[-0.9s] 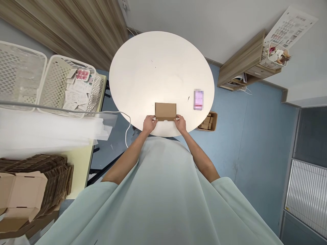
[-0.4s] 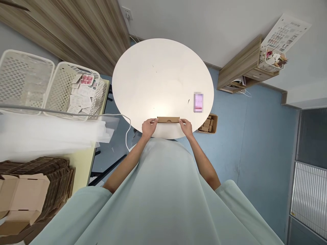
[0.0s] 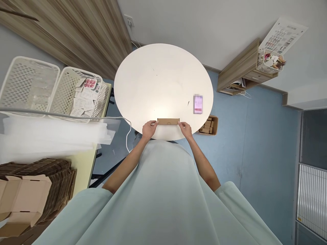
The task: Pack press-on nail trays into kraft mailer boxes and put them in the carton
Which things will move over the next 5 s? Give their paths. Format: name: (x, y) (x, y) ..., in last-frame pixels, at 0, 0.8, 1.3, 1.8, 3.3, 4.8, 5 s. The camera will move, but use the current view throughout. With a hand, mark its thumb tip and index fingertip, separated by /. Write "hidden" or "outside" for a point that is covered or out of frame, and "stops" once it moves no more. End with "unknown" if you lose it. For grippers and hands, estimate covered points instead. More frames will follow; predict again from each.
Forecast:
folded kraft mailer box: (168, 122) (169, 126) (173, 129) (191, 138) (219, 126) (205, 129) (205, 129)
left hand: (158, 121)/(157, 122) (160, 128)/(159, 127) (166, 134)/(164, 131) (181, 142)/(181, 137) (215, 130)/(215, 126) (206, 129)/(205, 128) (211, 128)/(210, 127)
right hand: (178, 122)/(179, 124) (179, 128)/(178, 127) (181, 133)/(181, 133) (199, 142)/(199, 141) (223, 131)/(219, 127) (213, 130)/(211, 129) (218, 131)/(216, 130)

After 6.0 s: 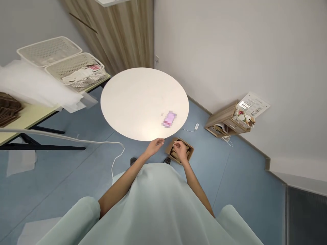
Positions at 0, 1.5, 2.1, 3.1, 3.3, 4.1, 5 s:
tray of brown press-on nails: hidden hidden hidden (78, 63) (86, 64) (99, 81) (94, 78)
left hand: (163, 143)/(165, 140) (61, 90)/(67, 90) (76, 73)/(79, 69) (76, 63)/(84, 65) (73, 64)/(87, 69) (89, 72)/(107, 87) (86, 75)/(96, 79)
right hand: (174, 145)/(174, 144) (101, 99)/(105, 102) (82, 93)/(90, 98) (89, 87)/(95, 92) (92, 78)/(98, 83) (105, 75)/(108, 83) (100, 73)/(102, 79)

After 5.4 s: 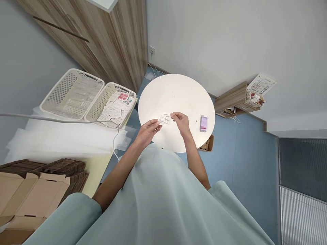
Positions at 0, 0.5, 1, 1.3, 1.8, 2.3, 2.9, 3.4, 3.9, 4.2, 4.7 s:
tray of brown press-on nails: (165, 119) (164, 123) (164, 120) (165, 122) (166, 123) (165, 123) (166, 124) (166, 123) (167, 123) (167, 122) (166, 126)
left hand: (159, 122)/(158, 121) (160, 126)/(167, 122) (166, 127)/(160, 119) (161, 124)/(158, 120) (162, 124)/(166, 122) (167, 127)/(164, 122) (161, 125)/(158, 121) (160, 120)/(160, 128) (166, 119)/(163, 124) stops
right hand: (171, 113)/(171, 117) (170, 117)/(168, 121) (166, 119)/(167, 122) (172, 117)/(171, 121) (174, 117)/(172, 121) (171, 118)/(170, 121) (173, 119)/(173, 122) (173, 120)/(174, 124) (175, 126)/(174, 124) (174, 127)/(173, 126) (165, 131)/(166, 117)

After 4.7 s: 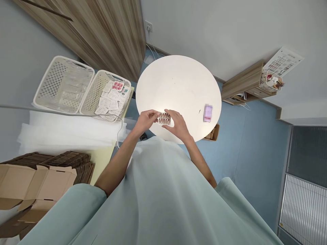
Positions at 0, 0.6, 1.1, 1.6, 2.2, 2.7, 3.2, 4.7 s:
tray of brown press-on nails: (164, 118) (154, 120) (152, 120) stops
clear plastic hinged case: hidden hidden hidden hidden hidden hidden (57, 97) (169, 119)
left hand: (163, 112)/(160, 116) (139, 123)/(139, 120) (123, 123)/(124, 121) (102, 112)/(99, 105) (71, 84)/(59, 86) (55, 78)/(50, 83) (71, 87)/(62, 89) (168, 121)/(170, 111)
right hand: (163, 124)/(163, 109) (152, 124)/(150, 112) (150, 119)/(148, 118) (131, 113)/(130, 115) (115, 109)/(115, 112) (120, 111)/(119, 113) (120, 111)/(120, 114) (175, 121)/(173, 122)

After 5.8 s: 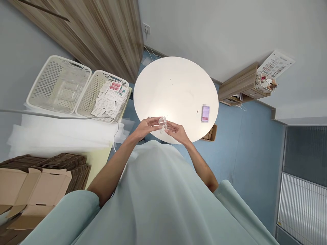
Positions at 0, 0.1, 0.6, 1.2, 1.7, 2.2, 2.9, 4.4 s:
tray of brown press-on nails: (150, 120) (150, 120) (150, 120) (151, 120) (151, 120) (151, 121) (172, 117) (175, 126)
clear plastic hinged case: (162, 124) (163, 124) (171, 121) (162, 123) (139, 120) (135, 120) (164, 119) (175, 125)
left hand: (165, 127)/(164, 118) (164, 127)/(164, 117) (165, 129)/(166, 117) (161, 124)/(160, 118) (138, 123)/(135, 115) (133, 122)/(132, 117) (161, 119)/(161, 115) (171, 117)/(174, 118)
right hand: (164, 130)/(163, 120) (165, 130)/(164, 121) (175, 120)/(172, 120) (169, 119)/(166, 122) (152, 123)/(154, 118) (153, 123)/(154, 120) (173, 117)/(176, 115) (185, 118)/(181, 118)

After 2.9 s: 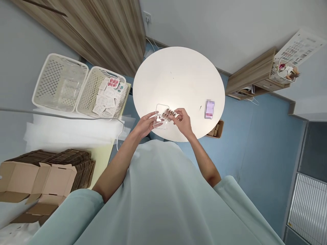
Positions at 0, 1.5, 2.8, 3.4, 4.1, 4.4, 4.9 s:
tray of brown press-on nails: (169, 114) (173, 125) (156, 120) (149, 118) stops
clear plastic hinged case: (161, 116) (172, 123) (156, 120) (149, 118) stops
left hand: (158, 117)/(159, 112) (169, 115)/(172, 116) (153, 124)/(151, 121) (144, 121)/(145, 119) (149, 123)/(151, 121) (151, 129)/(152, 125) (130, 134)/(133, 127)
right hand: (170, 115)/(174, 113) (182, 116)/(179, 115) (159, 125)/(161, 126) (152, 122)/(153, 122) (160, 122)/(161, 122) (163, 124)/(164, 124) (148, 130)/(149, 128)

